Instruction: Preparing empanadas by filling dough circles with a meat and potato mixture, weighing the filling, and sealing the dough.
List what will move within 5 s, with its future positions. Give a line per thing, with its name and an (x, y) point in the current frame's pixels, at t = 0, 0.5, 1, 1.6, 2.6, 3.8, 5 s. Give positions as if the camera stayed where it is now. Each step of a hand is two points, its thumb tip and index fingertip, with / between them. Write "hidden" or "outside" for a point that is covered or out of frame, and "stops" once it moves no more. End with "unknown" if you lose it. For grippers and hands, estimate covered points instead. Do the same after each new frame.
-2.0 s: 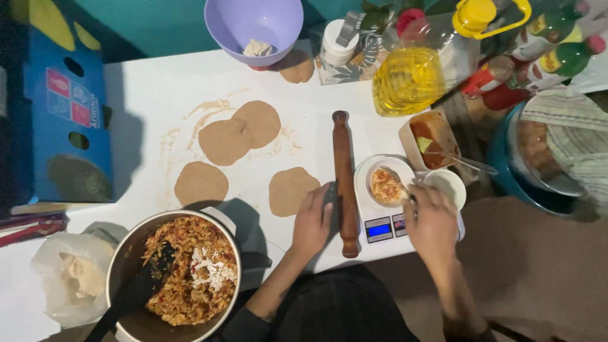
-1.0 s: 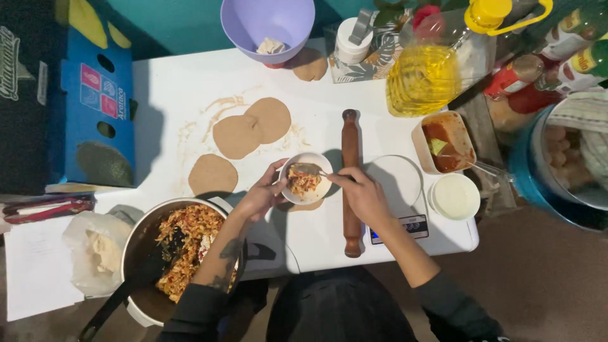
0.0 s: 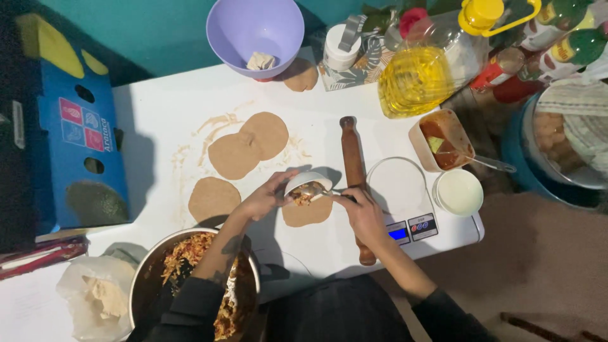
small white bowl: (308, 185) (310, 182) (312, 184) (310, 184) (301, 174) (409, 187) (406, 180)
metal spoon with dark handle: (328, 193) (331, 191) (331, 197) (336, 203) (334, 212) (448, 212) (223, 235)
left hand: (292, 197)/(296, 169) (292, 202)/(303, 174) (292, 203)/(306, 176) (287, 200)/(304, 175) (283, 196)/(288, 162) (392, 184)/(391, 175) outside
right hand: (350, 205)/(335, 194) (346, 204)/(334, 193) (348, 215)/(332, 200) (348, 219)/(332, 204) (343, 234)/(336, 218) (448, 237)/(450, 223) (247, 256)/(251, 252)

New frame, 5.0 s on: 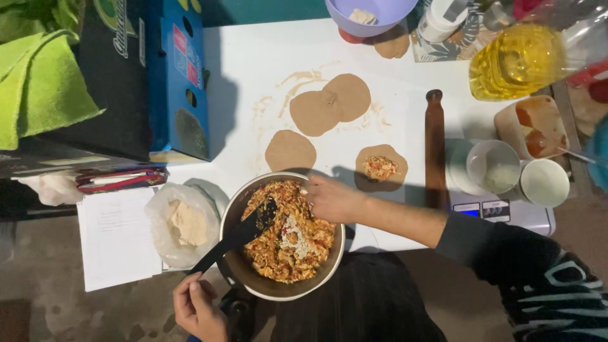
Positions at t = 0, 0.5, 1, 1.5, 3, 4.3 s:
small white bowl: (493, 166) (493, 166) (493, 166) (493, 166) (266, 238) (220, 226)
metal spoon with dark handle: (304, 190) (322, 196) (343, 203) (337, 202) (326, 202) (301, 231)
left hand: (193, 284)/(199, 276) (193, 273)/(195, 269) (226, 259)/(233, 254) (282, 253)/(295, 252) (250, 259)/(237, 229) (217, 252)/(197, 225)
right hand: (326, 214)/(329, 211) (324, 233)/(320, 239) (351, 201)/(344, 201) (343, 202)/(340, 200) (333, 207)/(333, 197) (321, 243)/(303, 233)

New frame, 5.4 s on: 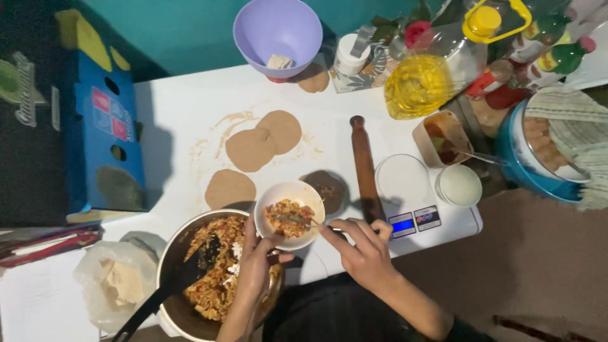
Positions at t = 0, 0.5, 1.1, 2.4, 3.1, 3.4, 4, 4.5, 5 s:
small white bowl: (290, 216) (378, 189) (416, 175) (414, 181) (307, 230) (265, 248) (182, 253) (315, 201) (414, 178)
metal spoon with dark handle: (309, 222) (405, 191) (455, 174) (447, 176) (320, 214) (289, 230) (280, 243) (384, 207) (479, 189)
left hand: (275, 240)/(260, 211) (359, 203)/(350, 178) (389, 185)/(376, 155) (396, 186)/(389, 169) (290, 242)/(280, 215) (248, 264)/(239, 237) (163, 279)/(156, 257) (295, 219)/(286, 194) (396, 187)/(390, 166)
right hand: (346, 239)/(323, 227) (428, 210)/(416, 196) (471, 186)/(471, 177) (465, 190)/(462, 183) (337, 210)/(328, 206) (301, 228)/(291, 225) (301, 249)/(284, 242) (400, 219)/(396, 210) (496, 205)/(495, 195)

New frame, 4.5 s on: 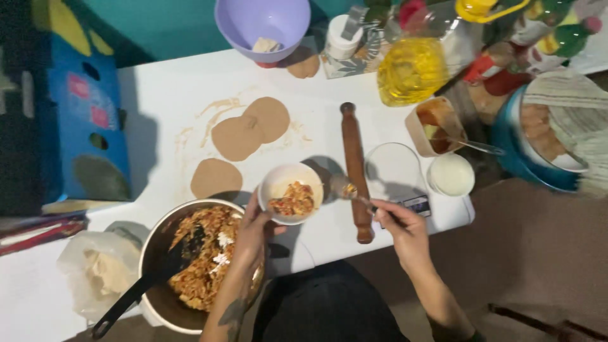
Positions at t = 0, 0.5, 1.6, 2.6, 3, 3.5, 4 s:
small white bowl: (291, 194) (398, 169) (402, 162) stops
metal spoon with dark handle: (363, 199) (453, 183) (289, 210) (236, 237) (246, 232) (246, 239) (246, 245)
left hand: (271, 211)/(264, 185) (379, 177)/(374, 156) (147, 267)/(145, 256) (108, 266)/(112, 255) (120, 272)/(124, 259) (119, 285)/(124, 272) (120, 277)/(125, 265)
right hand: (378, 212)/(374, 203) (475, 199)/(476, 189) (314, 221)/(309, 210) (257, 243)/(246, 233) (258, 247)/(250, 238) (250, 257)/(243, 242) (253, 252)/(249, 242)

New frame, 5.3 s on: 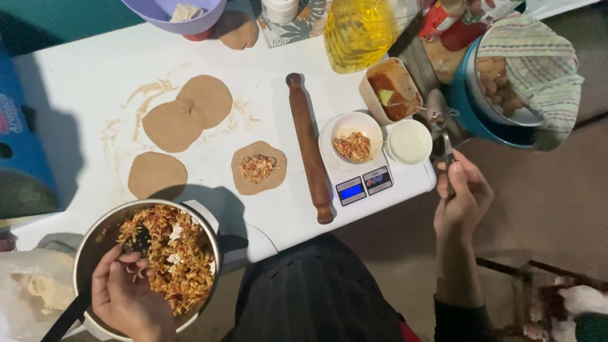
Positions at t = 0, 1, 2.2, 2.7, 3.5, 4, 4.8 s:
metal spoon with dark handle: (445, 138) (185, 248) (172, 234) stops
left hand: (114, 265)/(117, 253) (64, 302)/(66, 285) (234, 166)/(237, 150) (248, 159)/(241, 149) (254, 160)/(249, 160) (252, 165)/(252, 162) (254, 167)/(254, 162)
right hand: (456, 165)/(451, 153) (210, 251)/(209, 246) (287, 161)/(284, 149) (283, 159)/(283, 152) (281, 159)/(281, 159) (279, 162)/(277, 155) (266, 184)/(272, 148)

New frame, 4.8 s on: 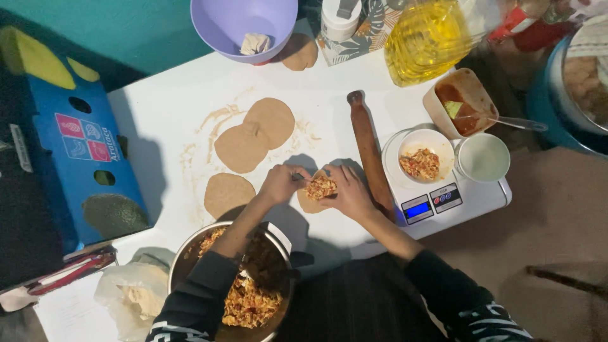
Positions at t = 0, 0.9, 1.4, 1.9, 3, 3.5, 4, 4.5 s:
left hand: (308, 185)/(308, 179) (312, 173)/(309, 166) (313, 172)/(311, 167) (311, 170)/(311, 167) (315, 193)/(317, 186) (318, 207)/(321, 205) (310, 197)/(311, 191) (312, 198)/(313, 193)
right hand: (321, 204)/(328, 168) (322, 203)/(341, 176) (327, 207)/(350, 179) (323, 213)/(344, 182) (333, 188)/(329, 183) (327, 209)/(334, 201) (317, 206)/(325, 193) (316, 201)/(327, 190)

